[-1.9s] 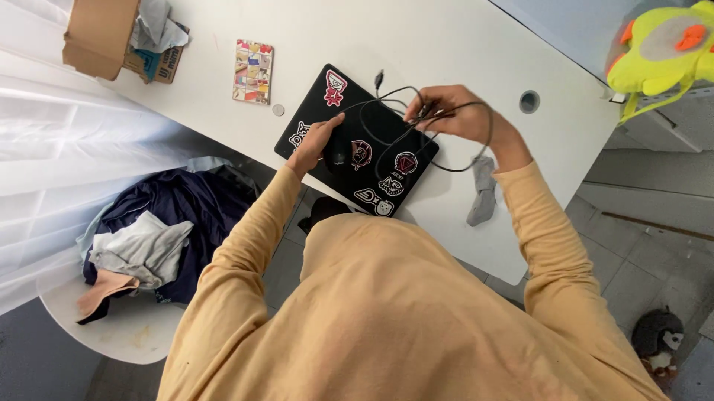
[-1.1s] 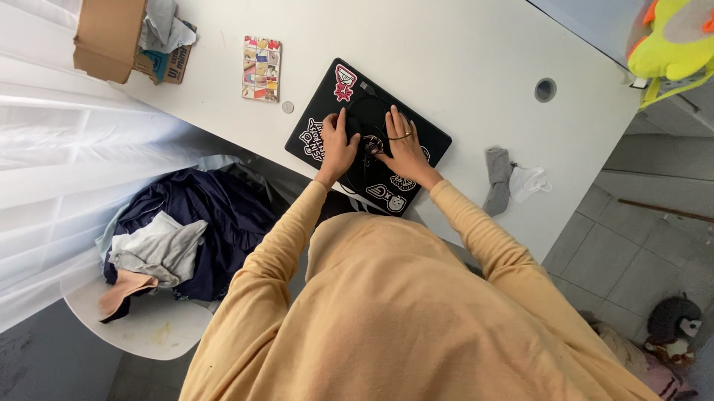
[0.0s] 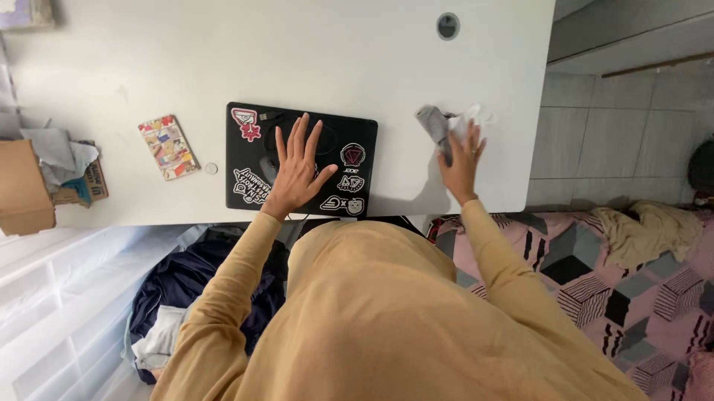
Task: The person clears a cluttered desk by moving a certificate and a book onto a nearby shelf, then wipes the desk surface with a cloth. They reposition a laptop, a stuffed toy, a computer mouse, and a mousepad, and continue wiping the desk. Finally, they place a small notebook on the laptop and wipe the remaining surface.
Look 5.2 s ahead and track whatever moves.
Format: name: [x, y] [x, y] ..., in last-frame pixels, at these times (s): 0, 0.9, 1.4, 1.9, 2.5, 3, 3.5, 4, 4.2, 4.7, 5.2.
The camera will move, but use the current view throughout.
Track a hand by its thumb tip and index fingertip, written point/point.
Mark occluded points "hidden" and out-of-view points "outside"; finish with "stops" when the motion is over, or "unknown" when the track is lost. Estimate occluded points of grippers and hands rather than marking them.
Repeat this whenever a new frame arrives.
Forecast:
gray cloth: [436, 128] [462, 145] [337, 167] [296, 180] [494, 171] [505, 172] [400, 86] [582, 96] [550, 42] [540, 72] outside
white face mask: [475, 120] [471, 120] [308, 146] [182, 174] [211, 148] stops
left hand: [340, 166]/[322, 122] [418, 155]/[422, 136] [304, 159]/[306, 150] [181, 190]/[175, 184] [292, 136]/[273, 113] [378, 150]/[370, 122] [392, 164]/[373, 129] [467, 160]/[445, 109] [466, 163]/[445, 110] [469, 161]/[441, 111] [472, 158]/[441, 112]
right hand: [436, 154]/[447, 129] [468, 130]/[471, 131] [321, 153]/[320, 152] [282, 160]/[279, 161] [501, 173]/[506, 171] [482, 168]/[512, 163] [387, 106]/[394, 76] [568, 106]/[581, 84] [532, 51]/[550, 26] [521, 102]/[530, 70] outside

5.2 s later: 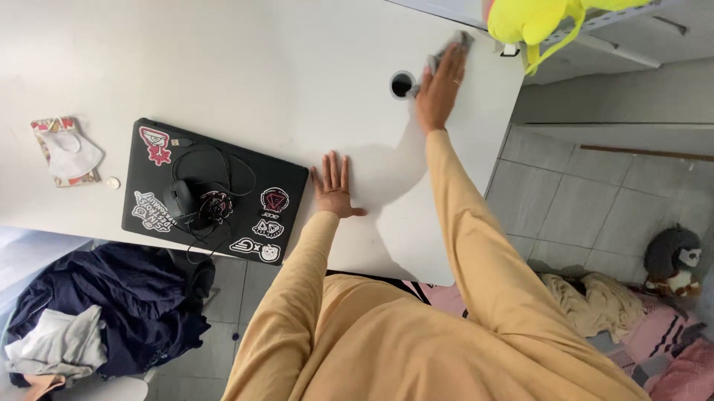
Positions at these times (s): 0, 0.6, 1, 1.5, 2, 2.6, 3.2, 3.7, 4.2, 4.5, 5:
gray cloth: [444, 59] [437, 130] [490, 63] [347, 10] [474, 123] [418, 148] [390, 91] [445, 211] [296, 158] [385, 226] [358, 178]
left hand: [367, 213]/[345, 158] [369, 211]/[347, 155] [369, 209]/[345, 154] [369, 212]/[345, 157] [368, 212]/[347, 157] [373, 208]/[356, 154] [318, 217]/[323, 197] [276, 211]/[273, 188] [266, 235]/[266, 211] [259, 234]/[258, 210] [262, 238]/[263, 217]
right hand: [429, 64]/[453, 42] [424, 147]/[431, 121] [488, 62]/[507, 40] [341, 44]/[337, 7] [457, 140]/[474, 113] [403, 171]/[409, 145] [382, 111]/[386, 88] [426, 214]/[444, 198] [285, 180]/[283, 155] [366, 233]/[376, 211] [338, 188]/[347, 168]

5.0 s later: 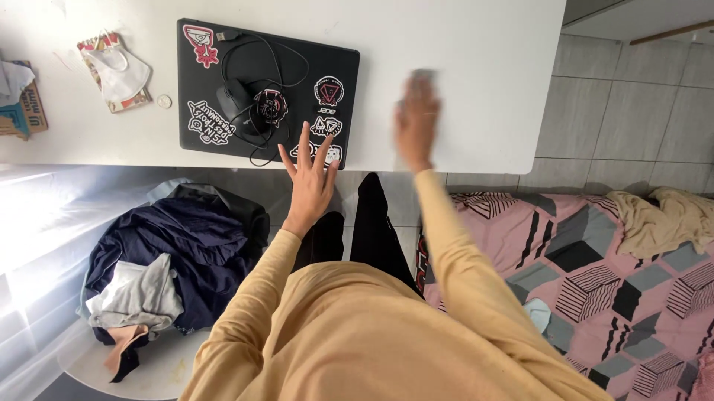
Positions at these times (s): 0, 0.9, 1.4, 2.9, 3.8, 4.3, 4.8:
black laptop with stickers: [267, 97] [267, 97] [267, 97] [256, 92] [448, 20] [486, 19] [474, 25]
black wired mouse: [235, 100] [235, 100] [235, 100] [240, 109] [429, 18] [470, 6] [461, 10]
gray cloth: [419, 87] [414, 90] [382, 140] [342, 147] [428, 144] [439, 134] [433, 139]
left hand: [338, 160]/[334, 137] [290, 174]/[278, 150] [194, 146]/[177, 133] [182, 64]/[192, 91] outside outside outside
right hand: [397, 107]/[407, 76] [395, 111]/[402, 80] [376, 113]/[371, 106] [329, 109]/[341, 122] [452, 113]/[445, 112] [461, 105]/[454, 113] [454, 106]/[449, 127]

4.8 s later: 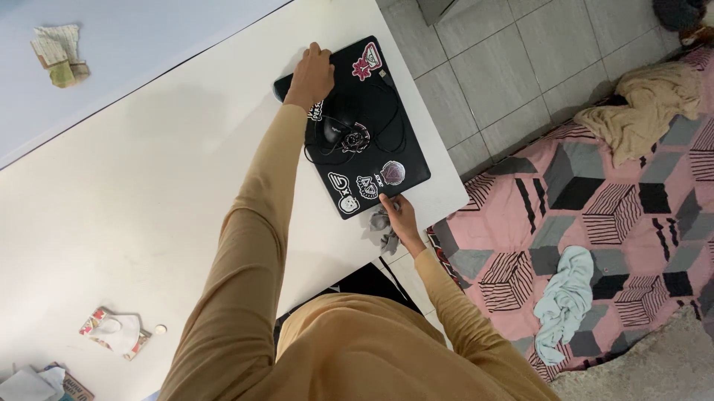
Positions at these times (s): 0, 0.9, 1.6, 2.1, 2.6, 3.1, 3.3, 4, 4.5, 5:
gray cloth: [383, 229] [320, 189] [157, 248] [274, 135] [163, 228] [280, 109] [180, 137] [287, 51] [76, 177] [184, 134]
left hand: [332, 66]/[328, 60] [198, 271]/[163, 270] [215, 277]/[178, 274] [217, 275]/[181, 273] [220, 281]/[169, 273] [236, 286]/[172, 264] [237, 287]/[173, 263] [239, 282]/[175, 260] stops
right hand: [382, 194]/[391, 208] [310, 219]/[308, 194] [186, 262]/[155, 260] [263, 152]/[273, 125] [182, 253]/[157, 237] [264, 131]/[278, 101] [182, 168]/[177, 140] [267, 64]/[285, 37] [83, 190]/[66, 164] [189, 154]/[183, 129]

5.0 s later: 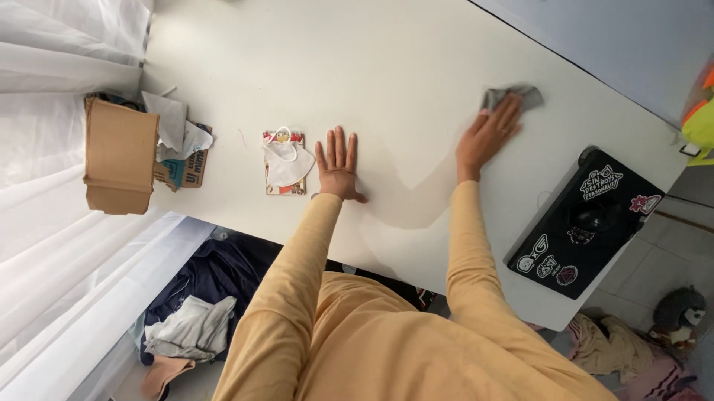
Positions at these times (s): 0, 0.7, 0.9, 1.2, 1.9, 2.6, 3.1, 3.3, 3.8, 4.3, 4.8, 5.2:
gray cloth: [511, 99] [343, 3] [425, 72] [540, 132] [509, 193] [408, 191] [448, 175] [361, 201] [486, 257] [456, 216] [383, 209] [508, 280]
left hand: [366, 203]/[352, 135] [366, 204]/[356, 136] [365, 205]/[354, 137] [367, 203]/[354, 136] [370, 200]/[353, 135] [375, 201]/[356, 135] [346, 239]/[343, 201] [343, 235]/[333, 198] [343, 241]/[332, 203] [345, 243]/[328, 207] [349, 245]/[330, 209] [375, 240]/[365, 205]
right hand: [489, 110]/[511, 94] [346, 16]/outside [410, 93]/[419, 65] [521, 131]/[548, 126] [484, 195]/[507, 185] [395, 213]/[403, 191] [424, 189]/[446, 173] [358, 228]/[359, 204] [469, 265]/[490, 257] [454, 238]/[454, 223] [391, 234]/[383, 220] [503, 299]/[516, 282]

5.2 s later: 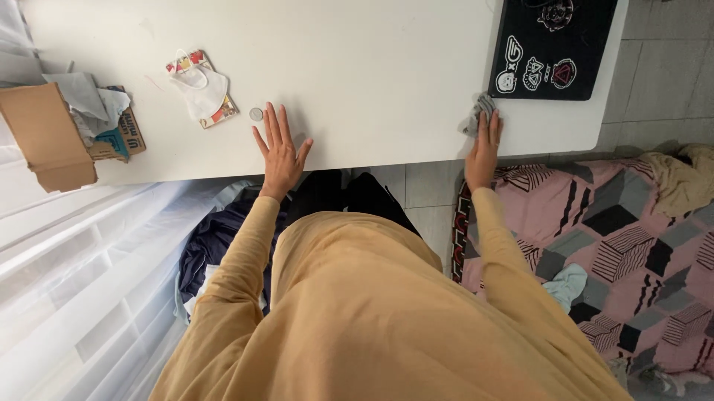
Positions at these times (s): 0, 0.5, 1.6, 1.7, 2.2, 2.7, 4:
gray cloth: [480, 115] [303, 119] stops
white face mask: [203, 91] [203, 91] [216, 97] [223, 93] [212, 98] [123, 35] outside
small colorful notebook: [202, 89] [188, 111] [218, 96] [227, 92] [218, 94] [133, 33] outside
silver coin: [255, 114] [255, 114] [249, 88] [245, 91] [235, 91] [155, 30] outside
left hand: [314, 138]/[282, 107] [209, 133]/[162, 131] [219, 112]/[210, 103] [226, 109]/[215, 99] [214, 113]/[201, 102] [115, 63]/[106, 54] [124, 17]/[96, 23]
right hand: [481, 135]/[483, 109] [323, 138]/[299, 120] [240, 93]/[233, 81] [238, 97]/[227, 87] [220, 100]/[220, 91] [136, 32]/[142, 27] outside

